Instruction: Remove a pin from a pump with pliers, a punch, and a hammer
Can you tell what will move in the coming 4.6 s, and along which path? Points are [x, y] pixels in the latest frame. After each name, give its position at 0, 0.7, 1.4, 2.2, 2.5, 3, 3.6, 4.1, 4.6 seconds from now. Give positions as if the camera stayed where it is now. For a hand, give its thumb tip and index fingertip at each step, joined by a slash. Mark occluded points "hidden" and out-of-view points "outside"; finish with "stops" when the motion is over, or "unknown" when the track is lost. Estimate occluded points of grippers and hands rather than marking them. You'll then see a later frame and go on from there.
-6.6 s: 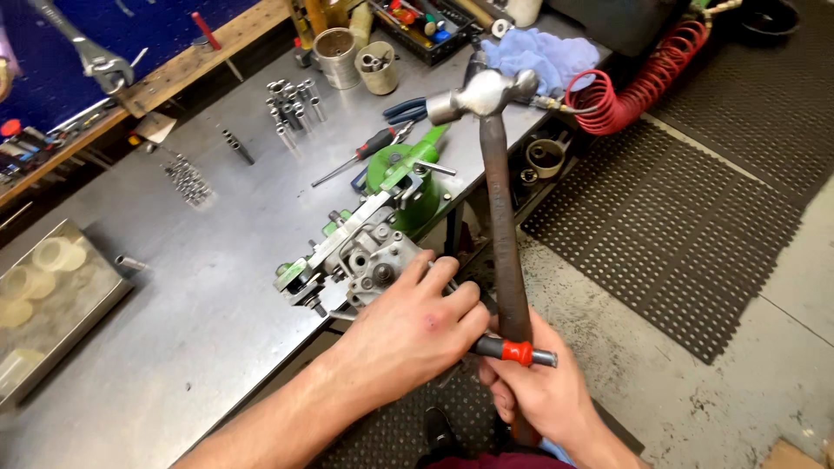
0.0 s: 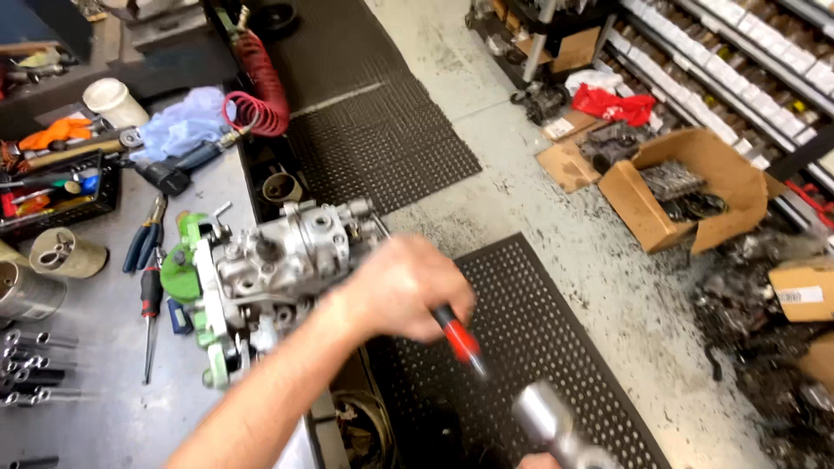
ball-peen hammer: hidden [615, 169] [429, 94] [393, 92] [395, 85] [361, 85] [273, 49] [156, 87] [99, 162]
pin punch with black and red grip: [438, 310] [524, 241] [431, 192] [397, 198] [403, 193] [382, 187] [326, 138] [215, 162] [190, 202]
left hand: [468, 309]/[446, 308] [500, 215]/[492, 217] [373, 216]/[374, 224] [371, 206]/[366, 217] [377, 225]/[372, 230] [379, 232]/[377, 239] [396, 226]/[375, 254] [373, 239]/[391, 248] [371, 207]/[386, 235]

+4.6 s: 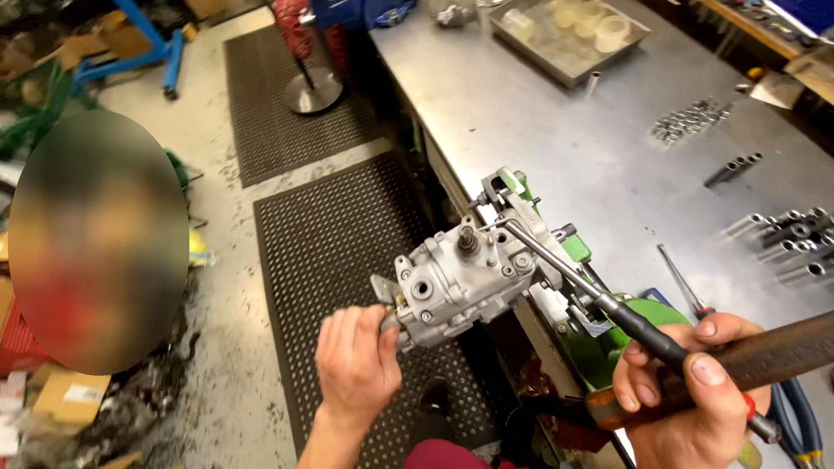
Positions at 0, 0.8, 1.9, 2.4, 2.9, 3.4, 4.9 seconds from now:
ball-peen hammer: [801, 349] [779, 255] [696, 254] [726, 251] [724, 236] [738, 246] [649, 198]
pin punch with black and red grip: [631, 323] [616, 306] [587, 290] [609, 298] [607, 296] [623, 298] [541, 332]
left hand: [392, 330]/[385, 311] [414, 331]/[402, 314] [422, 329]/[403, 308] [396, 305]/[388, 318] [417, 326]/[399, 309] [391, 324]/[391, 315] [399, 340]/[387, 316]
right hand: [700, 363]/[707, 338] [679, 322]/[676, 299] [642, 295]/[637, 283] [664, 300]/[656, 289] [664, 300]/[653, 287] [682, 301]/[672, 287] [573, 325]/[584, 298]

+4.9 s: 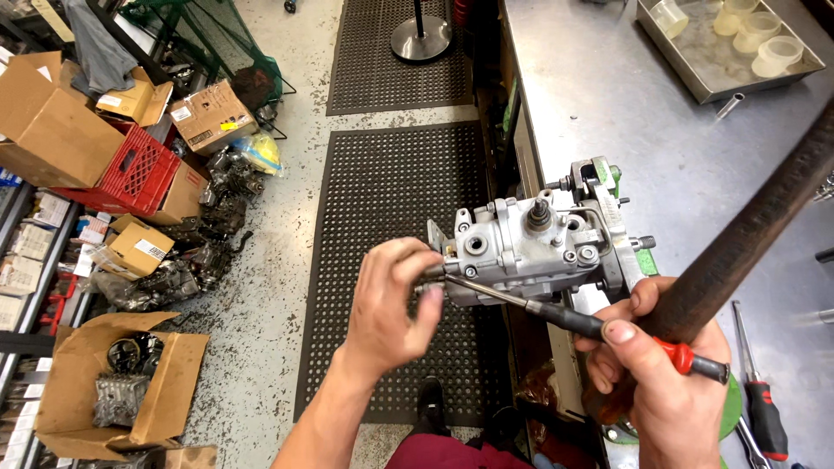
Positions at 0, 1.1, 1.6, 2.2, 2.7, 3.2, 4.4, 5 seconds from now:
ball-peen hammer: [756, 221] [715, 220] outside outside outside outside outside outside
pin punch with black and red grip: [576, 322] [583, 293] [580, 279] [608, 305] [597, 295] [576, 289] [578, 306] [583, 307]
left hand: [433, 281]/[430, 255] [565, 266]/[563, 224] [571, 283]/[567, 231] [570, 256]/[615, 245] [590, 265]/[591, 258] [413, 258]/[414, 250] [426, 259]/[436, 267] [584, 278]/[574, 211]
right hand: [613, 325]/[634, 305] [674, 302]/[645, 300] outside [674, 308]/[722, 309] [678, 308]/[730, 314] [683, 302]/[734, 318] [686, 307]/[735, 327] [690, 309]/[724, 327]

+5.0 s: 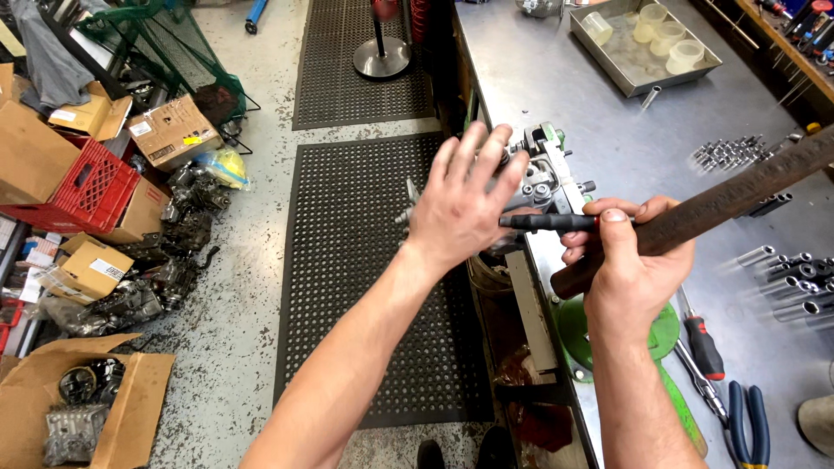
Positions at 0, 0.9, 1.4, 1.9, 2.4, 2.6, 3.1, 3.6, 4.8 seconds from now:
ball-peen hammer: [753, 185] [774, 301] [714, 358] [643, 341] [673, 350] [697, 348] [685, 347] [676, 346] [708, 356]
left hand: [538, 213]/[524, 148] [542, 212]/[515, 164] [542, 203]/[516, 168] [541, 199]/[514, 168] [541, 205]/[518, 167] [543, 206]/[517, 170] stops
right hand: [614, 207]/[639, 218] [729, 397]/[682, 389] [699, 439]/[654, 454] [633, 420]/[606, 444] [658, 436]/[628, 465] [672, 438]/[637, 461] [673, 459]/outside [663, 440]/[627, 466] [689, 448]/outside

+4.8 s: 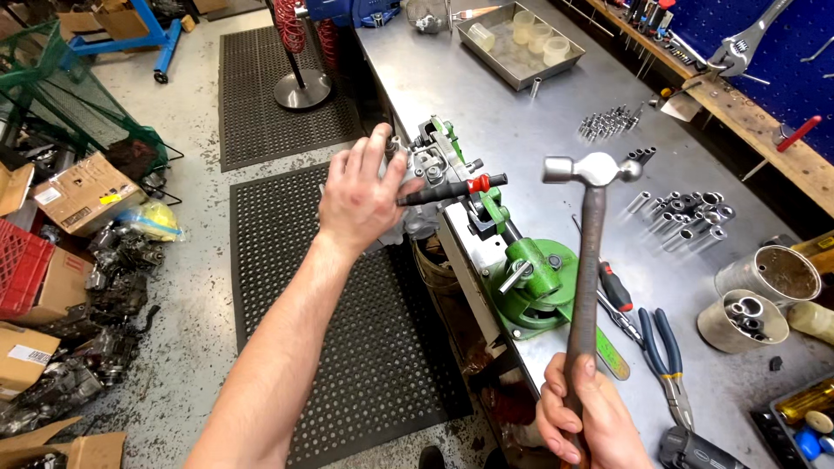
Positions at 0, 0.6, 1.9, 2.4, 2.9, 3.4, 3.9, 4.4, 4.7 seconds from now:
ball-peen hammer: [586, 276] [786, 339] [626, 255] [618, 267] [593, 253] [604, 226] [606, 149] [556, 114] [516, 117]
pin punch with black and red grip: [430, 194] [430, 193] [425, 191] [421, 185] [504, 316] [511, 284] [513, 234] [476, 227] [447, 225]
left hand: [425, 181]/[399, 151] [425, 182]/[399, 152] [420, 177]/[394, 147] [408, 184]/[400, 152] [491, 275]/[476, 267] [331, 227]/[309, 194] [343, 219]/[327, 202] [337, 214]/[328, 204] [338, 222]/[327, 211]
right hand: [585, 353]/[563, 394] [783, 348]/[712, 370] [640, 365]/[650, 363] [608, 345]/[582, 384] [565, 333]/[541, 314] [560, 302]/[558, 301] [581, 239]/[574, 230] [540, 216]/[536, 207] [502, 216]/[502, 209]

